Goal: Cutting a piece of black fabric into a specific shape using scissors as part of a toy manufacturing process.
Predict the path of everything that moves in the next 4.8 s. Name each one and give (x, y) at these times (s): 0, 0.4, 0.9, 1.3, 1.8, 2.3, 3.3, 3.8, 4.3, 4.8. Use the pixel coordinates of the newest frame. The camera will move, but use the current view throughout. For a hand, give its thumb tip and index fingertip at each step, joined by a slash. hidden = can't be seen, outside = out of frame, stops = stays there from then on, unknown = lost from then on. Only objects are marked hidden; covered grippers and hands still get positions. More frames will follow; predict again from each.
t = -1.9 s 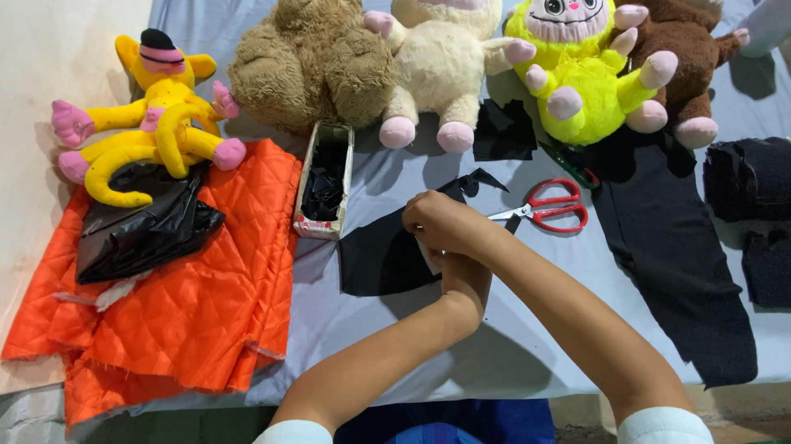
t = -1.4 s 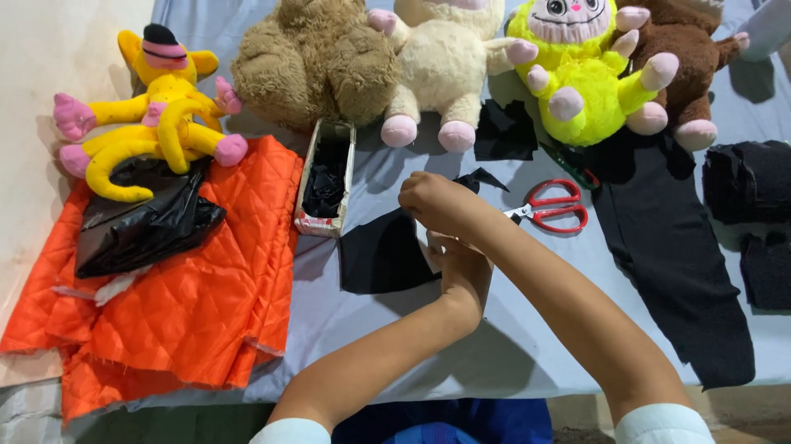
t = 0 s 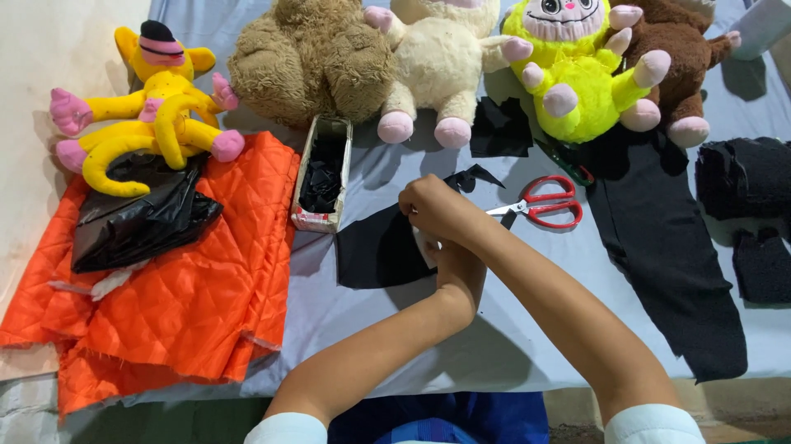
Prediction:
white paper template: (425, 247) (424, 229) (420, 221) (427, 212) (426, 217) (440, 219) (444, 220) (444, 220) (445, 221) (428, 222)
yellow tailor's chalk: hidden hidden (438, 200) (442, 194) (439, 198) (483, 169) (497, 167) (499, 167) (490, 169) (413, 200)
left hand: (457, 278)/(460, 263) (453, 264)/(456, 247) (442, 254)/(448, 243) (448, 236)/(455, 245) (443, 241)/(453, 235) (461, 245)/(454, 225) (462, 246)/(456, 224) (463, 245)/(456, 224) (463, 246)/(457, 224) (454, 252)/(448, 253)
right hand: (412, 215)/(407, 217) (424, 191)/(415, 191) (444, 203)/(442, 194) (449, 201)/(446, 190) (448, 205)/(444, 192) (489, 177)/(489, 167) (504, 175)/(504, 165) (507, 173)/(505, 163) (498, 172)/(495, 161) (421, 194)/(411, 200)

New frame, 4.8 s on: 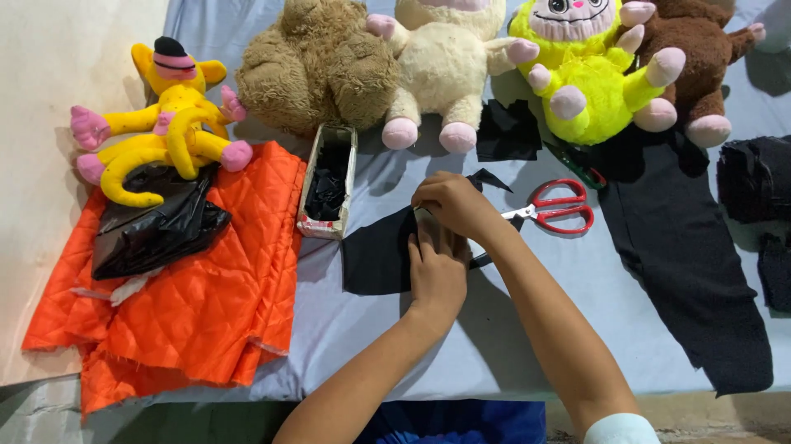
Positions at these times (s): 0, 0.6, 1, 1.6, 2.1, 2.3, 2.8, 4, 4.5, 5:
white paper template: (431, 229) (442, 229) (437, 229) (439, 232) (444, 231) stops
yellow tailor's chalk: (417, 207) (422, 203) (425, 200) (435, 211) hidden hidden hidden (445, 207) (438, 213) (456, 183)
left hand: (458, 260)/(451, 260) (467, 256)/(459, 229) (475, 253)/(455, 229) (467, 254)/(458, 230) (467, 256)/(458, 228) (466, 256)/(458, 229) (467, 256)/(457, 229) (451, 268)/(449, 264) (467, 258)/(457, 232) (472, 265)/(457, 243)
right hand: (425, 201)/(414, 208) (437, 191)/(424, 195) (431, 196)/(421, 195) (444, 206)/(431, 207) (444, 200)/(434, 207) (439, 198)/(431, 205) (442, 199)/(434, 210) (449, 198)/(438, 206) (447, 206)/(434, 216) (465, 184)/(460, 174)

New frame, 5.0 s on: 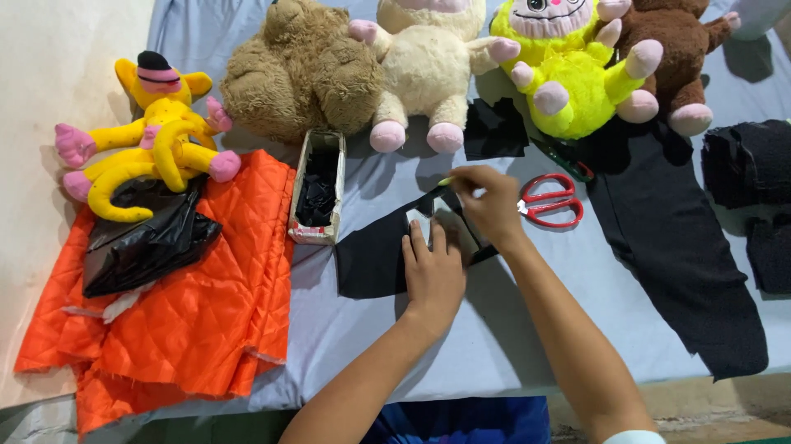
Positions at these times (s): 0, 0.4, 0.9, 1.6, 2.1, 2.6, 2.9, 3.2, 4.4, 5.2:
red-handled scissors: (538, 203) (538, 203) (538, 203) (530, 204) (528, 203) (520, 183) (498, 177) (487, 191) (510, 182) (518, 164)
small black fabric piece: (383, 248) (437, 236) (437, 236) (437, 236) (427, 226) (426, 209) (417, 207) (421, 207) (466, 234) (463, 202)
white paper template: (435, 226) (421, 208) (382, 190) stops
yellow tailor's chalk: (445, 181) (467, 177) (442, 189) (376, 178) stops
left hand: (465, 261)/(449, 241) (447, 225)/(434, 202) (434, 197)/(438, 179) (431, 199)/(423, 183) (409, 188)/(414, 182) (394, 189)/(396, 164) (384, 179)/(385, 165) (387, 180)/(388, 168) (460, 236)/(448, 168) (449, 182)/(454, 155)
right hand: (454, 181)/(448, 172) (477, 176)/(476, 171) (448, 190)/(450, 179) (554, 190)/(545, 176) (540, 213)/(528, 193) (518, 188)/(523, 172) (476, 190)/(481, 179) (451, 207)/(472, 199) (474, 215)/(493, 200) (513, 162)/(476, 173)

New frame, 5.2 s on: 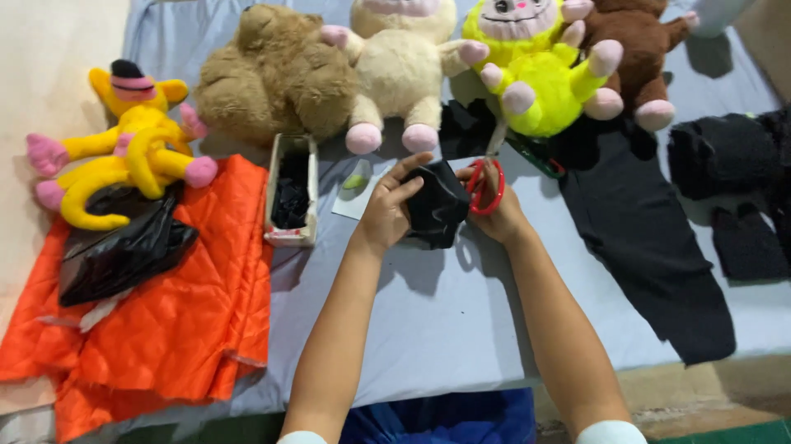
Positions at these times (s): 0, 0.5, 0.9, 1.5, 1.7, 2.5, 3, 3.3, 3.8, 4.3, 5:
red-handled scissors: (489, 165) (454, 195) (448, 196) (451, 197) (446, 206) (442, 207) (427, 224) (430, 225) stops
small black fabric piece: (436, 203) (398, 193) (387, 189) (374, 173) (370, 178) (358, 170) (374, 174) (384, 173) (382, 174) stops
left hand: (423, 184)/(427, 158) (376, 167)/(381, 149) (391, 181)/(361, 135) (388, 187)/(350, 127) (384, 183)/(352, 134) (365, 176)/(318, 121) (391, 200)/(354, 127) (386, 198)/(353, 126) (384, 205)/(356, 128) (384, 204)/(356, 127) (380, 203)/(348, 123)
right hand: (485, 163)/(451, 176) (434, 213)/(426, 197) (437, 211)/(431, 201) (442, 209)/(432, 209) (438, 222)/(434, 207) (444, 212)/(432, 220) (433, 235)/(423, 246) (427, 233)/(425, 245) (430, 238)/(424, 250) (424, 237)/(426, 251) (422, 242)/(429, 253)

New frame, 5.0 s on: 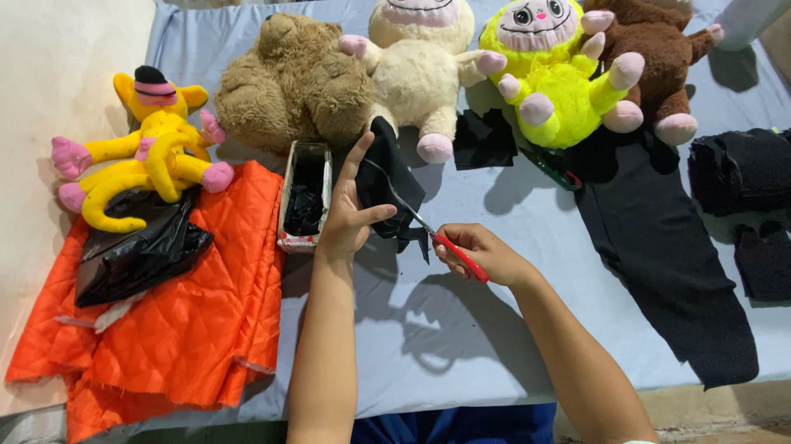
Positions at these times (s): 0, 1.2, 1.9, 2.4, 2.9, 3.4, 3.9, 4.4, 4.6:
red-handled scissors: (440, 239) (442, 234) (444, 230) (445, 227) stops
small black fabric piece: (389, 180) (391, 179) (412, 185) (406, 180) (405, 181) (401, 181) (412, 188) (419, 191) (420, 190)
left hand: (392, 210)/(362, 130) (398, 208)/(365, 131) (419, 216)/(390, 136) (409, 211)/(376, 133) (409, 211)/(376, 133) (402, 214)/(375, 134) (417, 224)/(397, 141) (430, 234)/(413, 147) (430, 234)/(413, 148)
right hand: (434, 250)/(441, 262) (436, 241)/(437, 256) (436, 237)/(441, 252) stops

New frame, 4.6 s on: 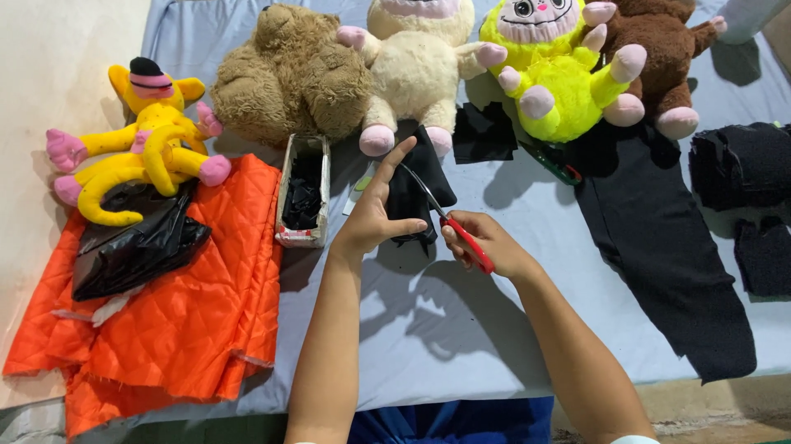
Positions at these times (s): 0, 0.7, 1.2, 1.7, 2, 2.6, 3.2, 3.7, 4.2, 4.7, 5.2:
red-handled scissors: (450, 222) (449, 222) (450, 221) (449, 223) (455, 213) (491, 160) (488, 172) (465, 212) (453, 215) (445, 210) (445, 210)
small black fabric piece: (419, 185) (418, 186) (417, 185) (413, 185) (383, 175) (417, 213) (433, 216) (402, 204) (404, 200) stops
left hand: (429, 229)/(412, 142) (428, 231)/(410, 141) (427, 231)/(410, 141) (423, 227)/(401, 137) (401, 204)/(364, 119) (417, 186)/(425, 173) (432, 197)/(443, 177) (407, 185)/(398, 150) (414, 196)/(405, 151) (421, 198)/(402, 139) (422, 199)/(400, 136)
right hand: (438, 230)/(450, 249) (440, 230)/(451, 249) (440, 231)/(453, 249) (442, 232)/(456, 249) (446, 223)/(446, 234) (458, 180)/(473, 170) (462, 199)/(474, 181) (467, 225)/(460, 240) (445, 230)/(449, 245) (433, 224)/(443, 235) (433, 221)/(442, 234)

